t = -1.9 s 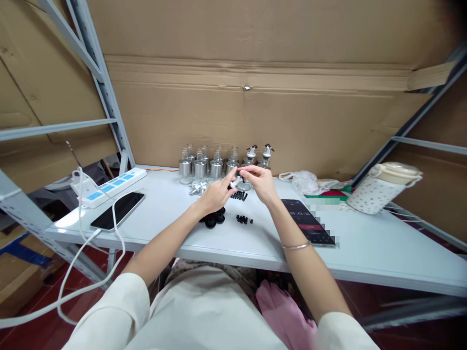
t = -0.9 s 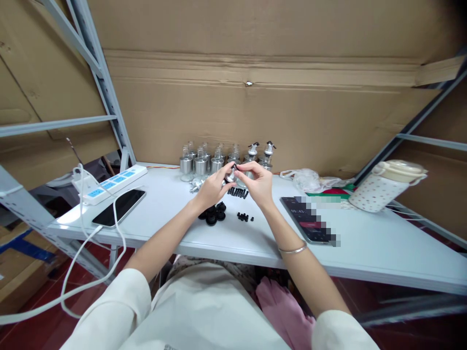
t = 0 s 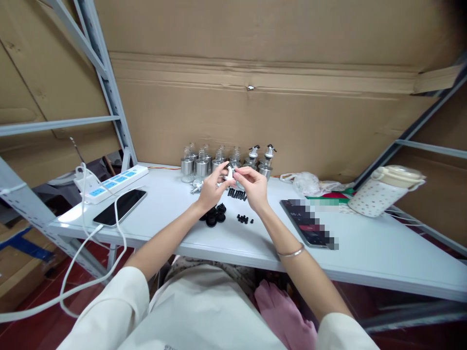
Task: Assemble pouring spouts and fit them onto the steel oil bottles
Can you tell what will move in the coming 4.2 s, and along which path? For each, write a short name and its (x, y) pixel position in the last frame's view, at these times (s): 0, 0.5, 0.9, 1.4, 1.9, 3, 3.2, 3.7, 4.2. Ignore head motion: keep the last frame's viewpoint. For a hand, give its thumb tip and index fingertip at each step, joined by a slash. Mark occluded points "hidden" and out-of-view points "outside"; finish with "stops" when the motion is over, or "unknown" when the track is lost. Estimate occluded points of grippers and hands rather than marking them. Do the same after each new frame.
steel and glass oil bottle: (235, 162) (235, 162) (232, 168) (236, 163) (230, 180) (231, 184) (233, 183) (235, 167) (233, 167)
silver pouring spout: (231, 174) (230, 180) (235, 175) (245, 167) (260, 155) (241, 165) (242, 163) (246, 146) (237, 149)
black spout lever: (234, 168) (234, 173) hidden hidden hidden (247, 156) (247, 153) (251, 135) (240, 142)
left hand: (233, 180)/(230, 163) (234, 186)/(231, 170) (229, 180)/(227, 167) (231, 179)/(222, 162) (240, 193)/(232, 177) (239, 198)/(235, 179) (241, 198)/(234, 178) (220, 172)/(216, 162) (213, 171)/(215, 166)
right hand: (235, 174)/(236, 175) (230, 174)/(235, 175) (235, 158)/(236, 153) (243, 148)/(243, 146) (263, 130)/(253, 147) (258, 147)/(243, 157) (251, 151)/(238, 155) (237, 149)/(241, 143) (232, 154)/(234, 148)

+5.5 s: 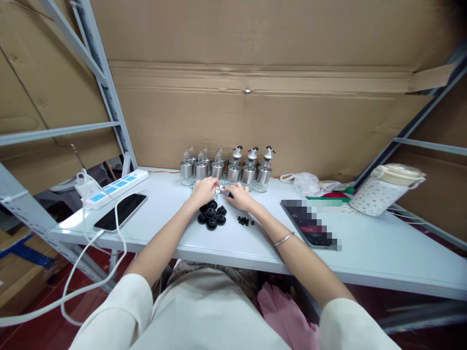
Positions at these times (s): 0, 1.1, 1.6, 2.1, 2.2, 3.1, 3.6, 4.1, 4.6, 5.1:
silver pouring spout: (218, 190) (232, 183) (229, 184) (229, 184) (229, 184) (229, 185) (232, 181) stops
small black plug: hidden (238, 217) (238, 217) (236, 210) (237, 210) (233, 184) hidden hidden hidden hidden
left hand: (214, 187)/(219, 188) (228, 194)/(231, 187) (228, 191)/(230, 185) (228, 192)/(230, 186) (228, 192)/(230, 186) (228, 193)/(230, 186) (230, 195)/(230, 186) (230, 192)/(232, 184) (230, 192)/(232, 184) (222, 187)/(229, 179)
right hand: (226, 198)/(223, 194) (234, 183)/(236, 180) (237, 218)/(238, 216) (235, 209)/(236, 209) (235, 210)/(236, 210) (232, 188)/(234, 185) (237, 180)/(238, 177) (240, 173)/(236, 173) (240, 176)/(235, 179) (239, 174)/(235, 177)

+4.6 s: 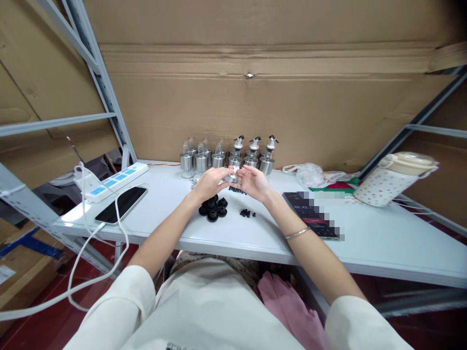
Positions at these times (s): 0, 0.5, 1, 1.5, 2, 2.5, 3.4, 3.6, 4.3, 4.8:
silver pouring spout: (233, 172) (235, 173) (237, 172) (240, 175) (240, 181) (241, 180) (242, 174) (241, 171) stops
round black stopper: hidden hidden hidden (221, 197) (227, 181) (231, 176) stops
left hand: (231, 183)/(233, 175) (222, 179)/(230, 171) (215, 182)/(217, 180) (225, 196)/(224, 197) (225, 174)/(225, 177) (226, 179)/(226, 178) (225, 182)/(224, 181) (227, 182)/(226, 181) stops
right hand: (242, 167)/(236, 170) (241, 165)/(236, 168) (242, 165)/(237, 169) (242, 161)/(236, 170) (232, 174)/(237, 179) (233, 172)/(239, 180) (242, 162)/(237, 168) (241, 163)/(238, 167) (240, 164)/(237, 170) (242, 164)/(238, 172)

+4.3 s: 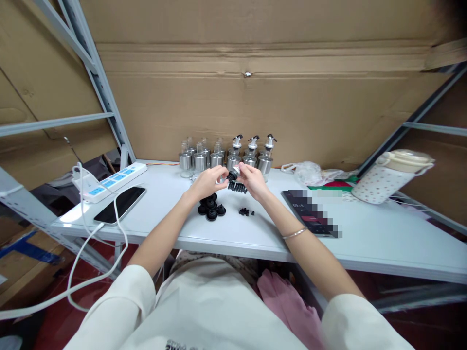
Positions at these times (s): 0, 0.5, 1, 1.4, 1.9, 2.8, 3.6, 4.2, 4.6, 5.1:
silver pouring spout: (236, 168) (237, 169) (237, 170) hidden hidden hidden hidden hidden (225, 184) (226, 183)
left hand: (226, 181)/(226, 179) (225, 179)/(226, 177) (227, 178)/(228, 176) (226, 184)/(234, 170) (224, 185)/(233, 174) (224, 184)/(231, 175) (228, 176)/(230, 168) (224, 179)/(221, 180) (223, 182)/(218, 186) (225, 182)/(218, 185)
right hand: (239, 163)/(235, 169) (240, 163)/(237, 171) (240, 163)/(238, 172) (236, 167)/(234, 175) (234, 168)/(233, 177) (233, 168)/(232, 177) (229, 178)/(229, 173) (228, 180)/(229, 173) stops

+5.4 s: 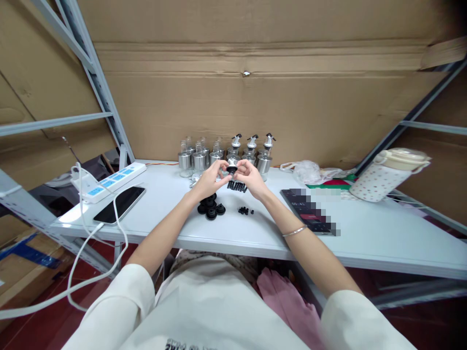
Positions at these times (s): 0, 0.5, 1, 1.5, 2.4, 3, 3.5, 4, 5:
silver pouring spout: (232, 163) (228, 172) (224, 179) stops
round black stopper: (231, 169) (227, 175) (221, 182) stops
black spout lever: hidden (246, 188) (246, 186) (248, 181) (233, 172) (233, 171) (232, 173) stops
left hand: (230, 177)/(228, 167) (228, 179)/(233, 170) (223, 182)/(232, 179) (220, 185)/(229, 175) (218, 185)/(231, 166) (221, 185)/(234, 168) (222, 186)/(234, 169) (221, 186)/(234, 169) (223, 187)/(227, 174)
right hand: (233, 176)/(239, 168) (236, 175)/(232, 171) (249, 184)/(246, 183) (248, 182)/(247, 182) (232, 173)/(235, 173) stops

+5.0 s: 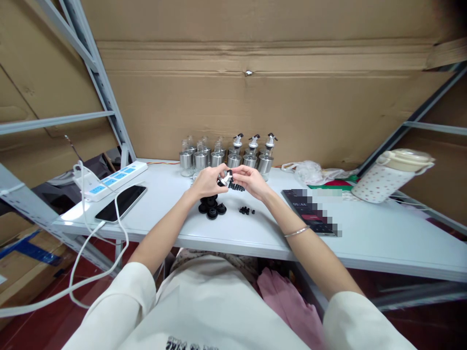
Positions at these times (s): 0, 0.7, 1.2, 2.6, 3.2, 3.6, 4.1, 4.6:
steel and glass oil bottle: (217, 159) (217, 159) (216, 158) (238, 214) (238, 219) (236, 217) (234, 221) (236, 184)
silver pouring spout: (226, 179) (227, 177) (232, 171) (268, 159) (249, 175) (243, 182) (238, 189) (232, 152)
round black stopper: (220, 182) (221, 180) (229, 175) (260, 163) (245, 182) (240, 190) hidden hidden
black spout lever: (230, 172) (231, 170) (238, 166) (279, 151) hidden hidden hidden (234, 137)
left hand: (224, 187)/(228, 174) (227, 187)/(230, 171) (218, 161)/(214, 144) (253, 176)/(245, 177) (259, 194)/(248, 191) (256, 201)/(246, 205) (254, 203)/(244, 205) (246, 160)/(241, 160)
right hand: (232, 176)/(233, 172) (232, 178)/(227, 174) (235, 168)/(233, 169) (287, 132)/(268, 163) (253, 143)/(249, 176) (234, 156)/(240, 185) (238, 165)/(238, 191) (282, 131)/(252, 148)

